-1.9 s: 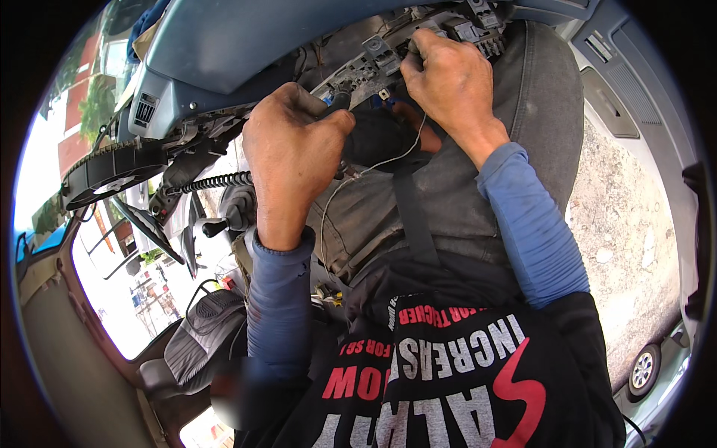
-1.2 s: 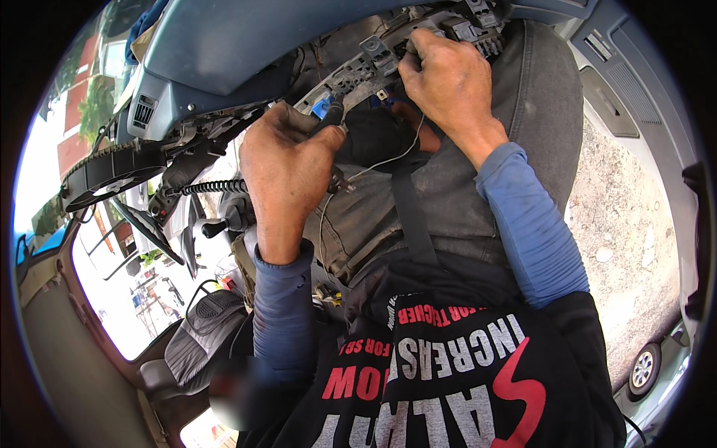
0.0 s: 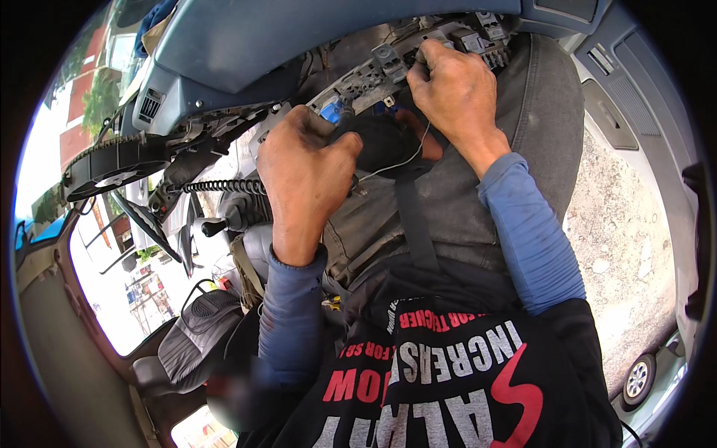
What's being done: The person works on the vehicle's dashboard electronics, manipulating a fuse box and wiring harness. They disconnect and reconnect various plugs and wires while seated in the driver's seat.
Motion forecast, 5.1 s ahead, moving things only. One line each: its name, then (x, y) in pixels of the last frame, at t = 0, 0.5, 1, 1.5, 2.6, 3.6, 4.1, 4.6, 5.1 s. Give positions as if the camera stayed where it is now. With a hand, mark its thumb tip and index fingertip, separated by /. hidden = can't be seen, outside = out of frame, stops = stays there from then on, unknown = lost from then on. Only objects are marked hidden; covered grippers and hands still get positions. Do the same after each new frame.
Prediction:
black circuit tester with coiled cord: (342, 125) (347, 117) (336, 120) (335, 122) (332, 130) (330, 126) stops
left hand: (346, 140)/(328, 141) (349, 133)/(329, 134) (340, 136)/(321, 135) (339, 136)/(321, 130) (333, 146)/(318, 133) (332, 144)/(316, 127) (334, 145)/(317, 129) (324, 142)/(312, 122) (328, 144)/(315, 123)

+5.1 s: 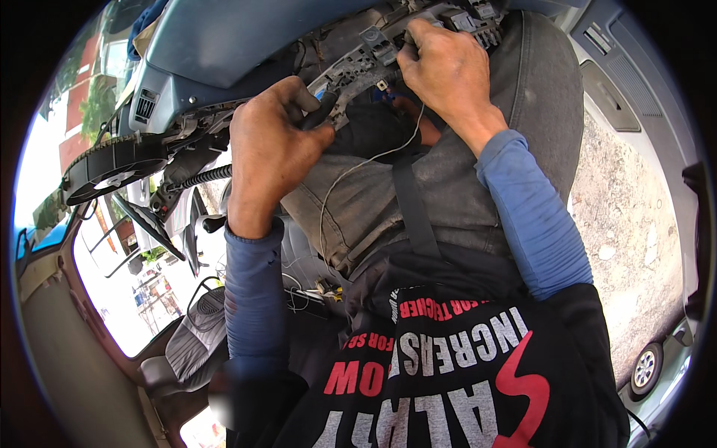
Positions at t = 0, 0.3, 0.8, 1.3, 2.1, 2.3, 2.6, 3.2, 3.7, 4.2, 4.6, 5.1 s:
black circuit tester with coiled cord: (318, 112) (313, 110) (315, 109) (321, 110) (330, 105) (335, 99) (334, 104) (334, 101) (332, 100) (336, 109) (339, 106) (345, 111)
left hand: (320, 131)/(307, 111) (315, 126)/(301, 108) (313, 125)/(301, 109) (317, 124)/(306, 116) (333, 117)/(316, 118) (343, 109)/(322, 110) (335, 114)/(318, 118) (332, 113)/(316, 117) (332, 113)/(313, 117) (338, 118)/(318, 123) (341, 116)/(322, 120) (350, 123)/(331, 121)
right hand: (404, 47)/(417, 46) (405, 45)/(417, 46) (403, 45)/(415, 45) (403, 46)/(414, 44) (404, 48)/(415, 45) (411, 50)/(423, 46) (394, 109)/(406, 102) (375, 91)/(385, 87) (378, 87)/(389, 84) (383, 94)/(396, 89) (380, 96)/(395, 92) (378, 95)/(390, 91)

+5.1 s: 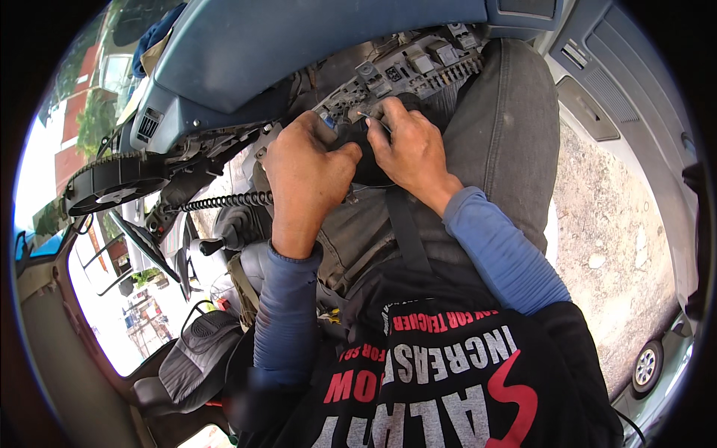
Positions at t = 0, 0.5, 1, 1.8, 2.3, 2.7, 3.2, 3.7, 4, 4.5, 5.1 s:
black circuit tester with coiled cord: (342, 139) (340, 136) (340, 133) (338, 128) (344, 147) (330, 140) (332, 140) (338, 138) (336, 136) (336, 138) (336, 154)
thin grey jumper wire: (362, 188) (359, 187) (350, 188) (340, 194) (368, 186) (359, 187) (360, 188) (357, 188) (353, 186) (357, 189) hidden
left hand: (346, 150)/(328, 148) (344, 148)/(326, 151) (343, 147)/(324, 150) (340, 137)/(323, 142) (347, 159)/(327, 160) (333, 153)/(318, 157) (335, 153)/(318, 158) (345, 147)/(328, 149) (342, 148)/(324, 150) (342, 148)/(324, 151) (347, 158)/(328, 161)
right hand: (370, 124)/(382, 119) (363, 119)/(373, 114) (366, 130)/(376, 127) (368, 131)/(378, 127) (378, 123)/(388, 122) (377, 122)/(388, 122) (377, 124)/(388, 123) (369, 123)/(378, 121) (360, 129)/(371, 127) (366, 125)/(375, 124) (364, 136)/(370, 131)

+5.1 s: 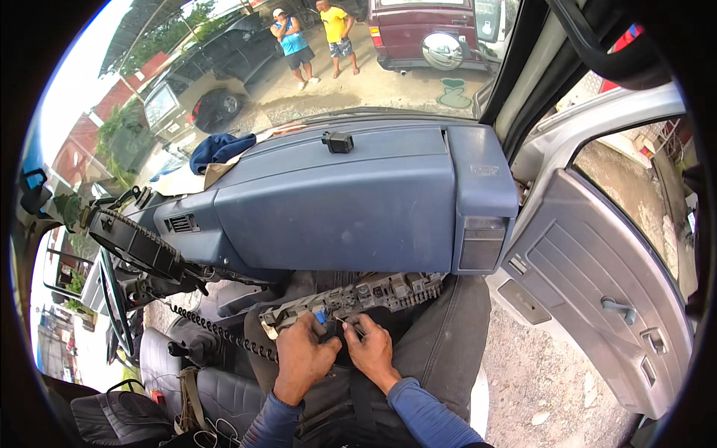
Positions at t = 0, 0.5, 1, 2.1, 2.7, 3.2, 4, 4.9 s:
black circuit tester with coiled cord: (326, 334) (340, 329) (343, 334) (341, 333) (336, 333) (342, 374) (232, 392) hidden
thin grey jumper wire: hidden hidden (299, 382) (298, 381) (368, 363) (371, 364) (341, 365) (361, 372)
left hand: (333, 340)/(319, 337) (345, 340)/(330, 335) (352, 339)/(335, 335) (351, 332)/(336, 330) (343, 342)/(329, 328) (339, 377)/(327, 364) (246, 390)/(243, 378) (315, 329)/(308, 283)
right hand: (346, 324)/(351, 320) (359, 317)/(363, 314) (363, 322)/(366, 320) (358, 317)/(364, 315) (384, 324)/(385, 323) (410, 328)/(403, 328) (417, 285)/(424, 275) (445, 281)/(456, 295)

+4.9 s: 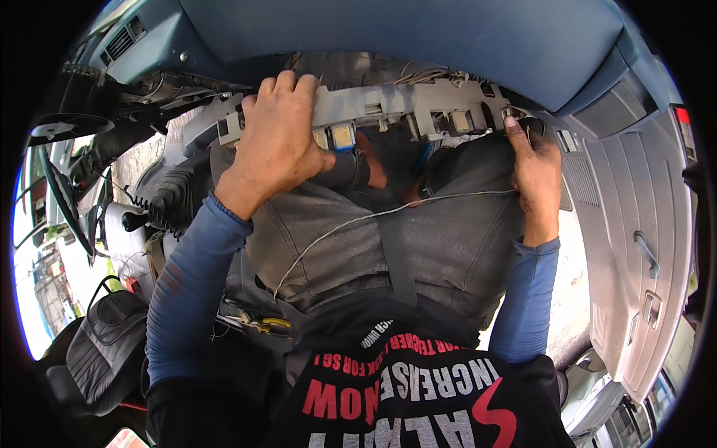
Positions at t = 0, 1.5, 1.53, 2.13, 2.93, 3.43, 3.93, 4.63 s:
grey fuse box with wiring harness: (370, 110) (329, 143) (329, 143) (329, 141) (334, 142) (342, 113) (357, 119) (352, 117)
thin grey jumper wire: (373, 216) (363, 224) (363, 224) (363, 215) (354, 221) (345, 227) (347, 217) (375, 223)
left hand: (317, 153)/(311, 85) (331, 174)/(332, 148) (331, 176)/(332, 150) (328, 184)/(329, 145) (352, 161)/(343, 131) (333, 137)/(339, 100) (333, 143)/(332, 108) (325, 140)/(326, 99)
right hand: (509, 120)/(510, 142) (392, 168)/(399, 130) (392, 165)/(402, 131) (395, 158)/(404, 138) (404, 159)/(409, 138) (387, 120)/(398, 92) (396, 125)/(415, 106) (489, 91)/(495, 99)

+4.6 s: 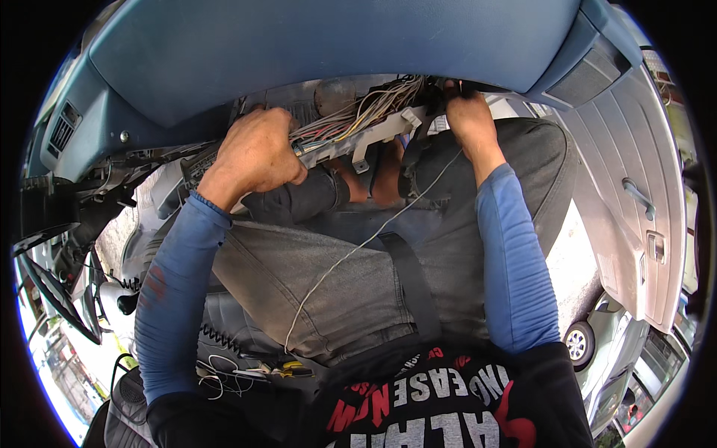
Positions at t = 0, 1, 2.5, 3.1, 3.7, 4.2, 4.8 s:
grey fuse box with wiring harness: (314, 146) (316, 157) (308, 179) (309, 180) (308, 181) (304, 178) (306, 175)
thin grey jumper wire: (365, 243) (374, 260) (330, 259) (329, 252) stops
left hand: (293, 178)/(282, 134) (292, 193)/(289, 147) (321, 198)/(305, 155) (317, 167)/(306, 154) (325, 169)/(307, 157) (312, 175)/(304, 148) (311, 159)/(303, 150)
right hand: (445, 79)/(452, 85) (449, 103)/(451, 96) (371, 189)/(357, 173) (373, 196)/(359, 174) (373, 192)/(362, 179) (373, 185)/(357, 157) (363, 198)/(350, 155)

